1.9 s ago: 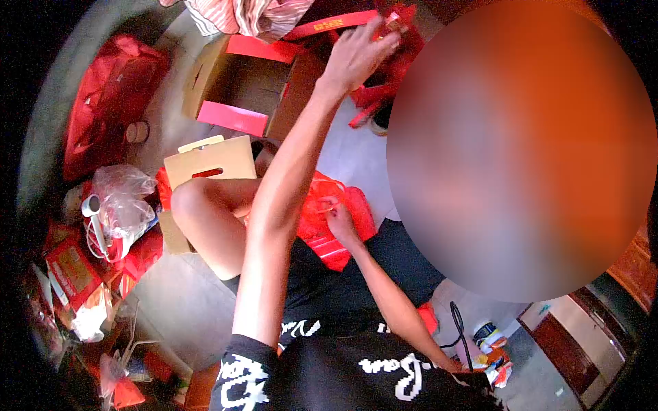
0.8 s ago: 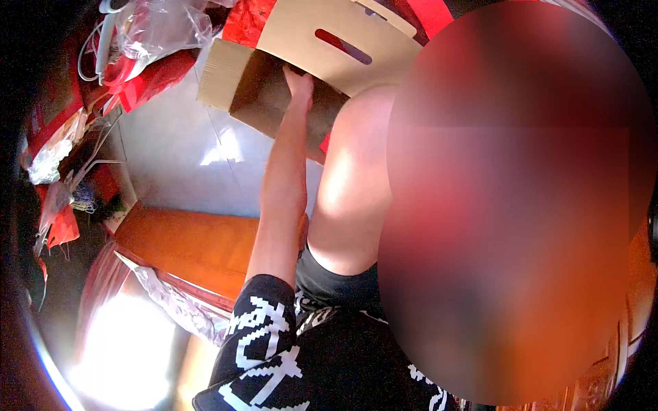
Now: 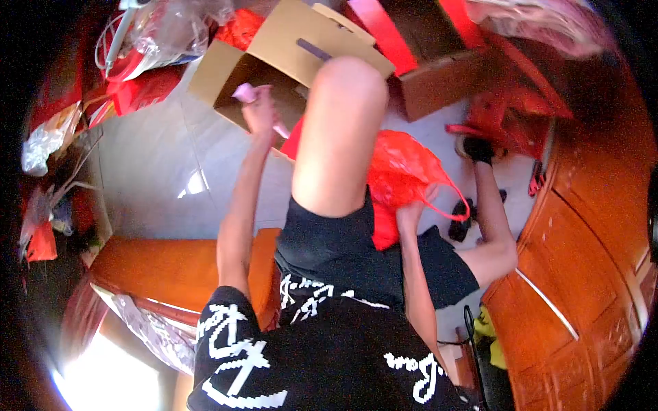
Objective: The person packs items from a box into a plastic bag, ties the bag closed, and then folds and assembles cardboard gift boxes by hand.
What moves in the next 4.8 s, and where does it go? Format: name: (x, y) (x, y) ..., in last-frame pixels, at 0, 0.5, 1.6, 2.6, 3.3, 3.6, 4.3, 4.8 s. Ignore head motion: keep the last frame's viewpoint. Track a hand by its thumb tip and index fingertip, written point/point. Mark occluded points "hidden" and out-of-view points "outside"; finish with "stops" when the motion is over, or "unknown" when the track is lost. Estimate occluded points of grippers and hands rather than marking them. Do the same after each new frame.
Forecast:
red plastic bag: (403, 170) (401, 180) (515, 249) (485, 257) (489, 224) (455, 191) (432, 165) (462, 224)
pink-handled brush: (261, 109) (257, 161) (474, 206) hidden hidden hidden hidden (502, 255)
left hand: (268, 88)/(269, 87) (299, 126)/(307, 106) (494, 217)/(495, 203) (496, 264)/(494, 247) (493, 207)/(486, 201) (493, 235)/(486, 233) (466, 273)/(463, 271) (456, 208)/(467, 188)
right hand: (406, 195)/(414, 186) (456, 202)/(462, 201) (519, 288)/(526, 285) (494, 266)/(497, 260) (505, 241)/(507, 231) (413, 187)/(423, 184) (385, 174)/(385, 168) (506, 269)/(503, 271)

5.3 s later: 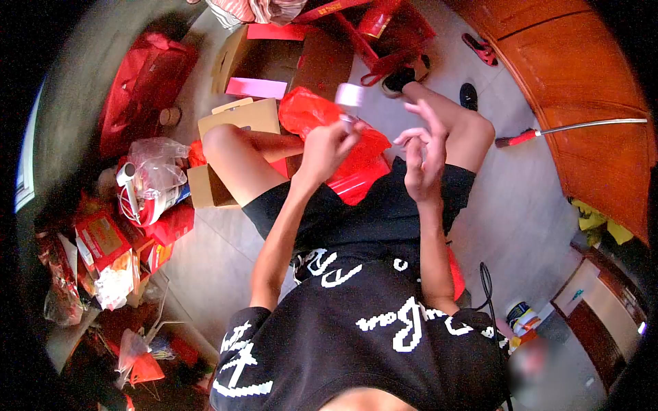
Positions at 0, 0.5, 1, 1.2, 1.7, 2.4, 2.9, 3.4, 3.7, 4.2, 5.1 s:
red plastic bag: (324, 121) (332, 118) (366, 148) (373, 145) (366, 138) (385, 146) (384, 147) (385, 152) (382, 141) (394, 131) (415, 115)
pink-handled brush: (347, 111) (271, 129) (370, 108) (405, 188) (465, 295) hidden hidden hidden hidden hidden hidden
left hand: (355, 134)/(354, 131) (313, 112)/(329, 111) (358, 119)/(358, 98) (362, 128)/(363, 112) (340, 125)/(343, 116) (360, 133)/(359, 121) (351, 128)/(353, 119) (346, 134)/(347, 123) (351, 132)/(350, 115) (345, 124)/(348, 111) (367, 95)/(371, 92)
right hand: (400, 139)/(404, 123) (357, 136)/(353, 115) (402, 144)/(387, 145) (425, 210)/(413, 222) (490, 263)/(484, 264) (426, 316)/(422, 320) (450, 346)/(454, 345) (407, 328)/(404, 332) (406, 305)/(401, 309) (401, 177)/(417, 164) (371, 135)/(399, 116)

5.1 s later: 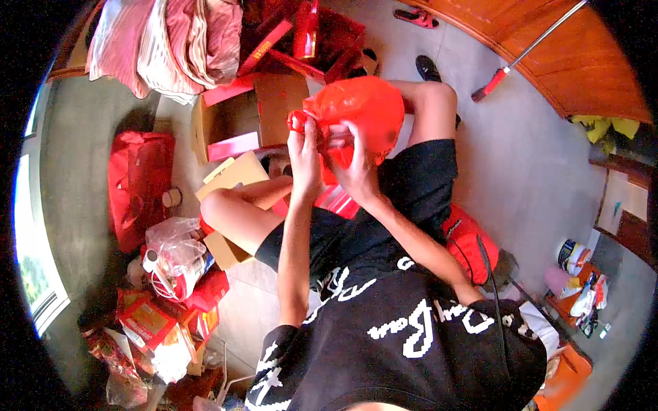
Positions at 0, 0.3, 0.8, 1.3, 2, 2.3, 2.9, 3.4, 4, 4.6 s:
red plastic bag: (358, 116) (327, 125) (322, 145) (305, 170) (265, 171) (267, 170) (303, 176) (295, 185) (285, 175) (298, 179)
left hand: (306, 120)/(310, 115) (299, 126)/(296, 118) (303, 170)/(307, 155) (270, 173)/(281, 169) (256, 177)/(261, 169) (266, 193)/(271, 184) (278, 178)/(279, 182) (286, 169)/(284, 180) (256, 166)/(261, 169) (238, 165)/(246, 150)
right hand: (325, 154)/(341, 125) (329, 154)/(330, 144) (304, 198)/(285, 187) (300, 196)/(281, 159) (281, 235)/(270, 227) (293, 212)/(264, 203) (296, 179)/(263, 168) (301, 204)/(286, 181) (304, 142)/(304, 139) (339, 93)/(337, 96)

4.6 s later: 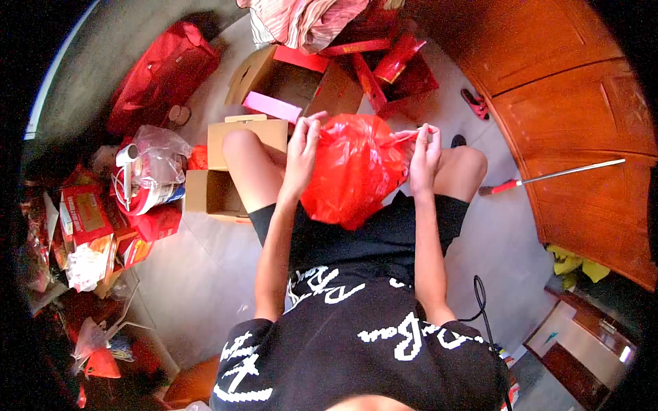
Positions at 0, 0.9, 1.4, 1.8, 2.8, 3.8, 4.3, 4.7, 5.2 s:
red plastic bag: (352, 167) (376, 68) outside outside hidden hidden hidden hidden hidden
left hand: (319, 122)/(328, 116) (375, 111)/(373, 95) outside outside unknown
right hand: (423, 127)/(417, 128) (377, 71)/(373, 78) outside/(425, 3) outside unknown

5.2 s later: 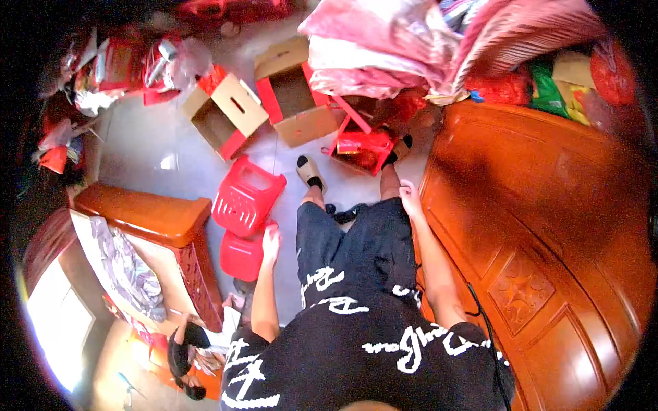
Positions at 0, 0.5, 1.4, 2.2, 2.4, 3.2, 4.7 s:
red gift box with ribbon handles: (362, 147) (362, 147) (346, 123) (367, 137) stops
red box lid with four windows: (352, 113) (351, 105) (389, 145) (374, 131) (377, 128) (367, 138) (363, 139)
left hand: (276, 229)/(276, 226) (339, 141)/(339, 130) (339, 138)/(344, 131) (355, 112)/(350, 104) (357, 116)/(357, 105) (337, 137)/(332, 131) (333, 154)/(326, 151)
right hand: (400, 186)/(402, 178) (365, 126)/(370, 117) (394, 196)/(400, 191) (395, 163)/(387, 161) (378, 162)/(372, 167) (374, 168)/(375, 173) (380, 172)/(375, 175)

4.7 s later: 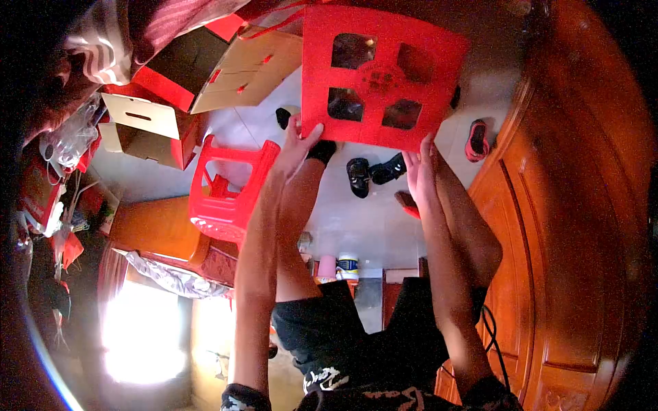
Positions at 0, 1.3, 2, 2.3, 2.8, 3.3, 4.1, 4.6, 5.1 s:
red gift box with ribbon handles: (375, 87) (375, 87) (375, 87) (384, 78) (361, 129) outside (144, 404) hidden (91, 261)
red box lid with four windows: (378, 80) (383, 79) (386, 74) (386, 75) (361, 140) (299, 409) (227, 403) outside (210, 386)
left hand: (320, 128)/(309, 116) (324, 131)/(317, 123) (314, 106)/(304, 94) (300, 45)/(318, 38) (269, 125)/(297, 115) (179, 378)/(190, 360) (170, 361)/(174, 347) (138, 353)/(142, 330) (119, 231)/(127, 213)
right hand: (431, 141)/(425, 133) (433, 137)/(424, 128) (445, 112)/(436, 100) (448, 71)/(443, 61) (442, 122)/(424, 110) (445, 394)/(443, 363) outside outside (283, 374)/(318, 341)

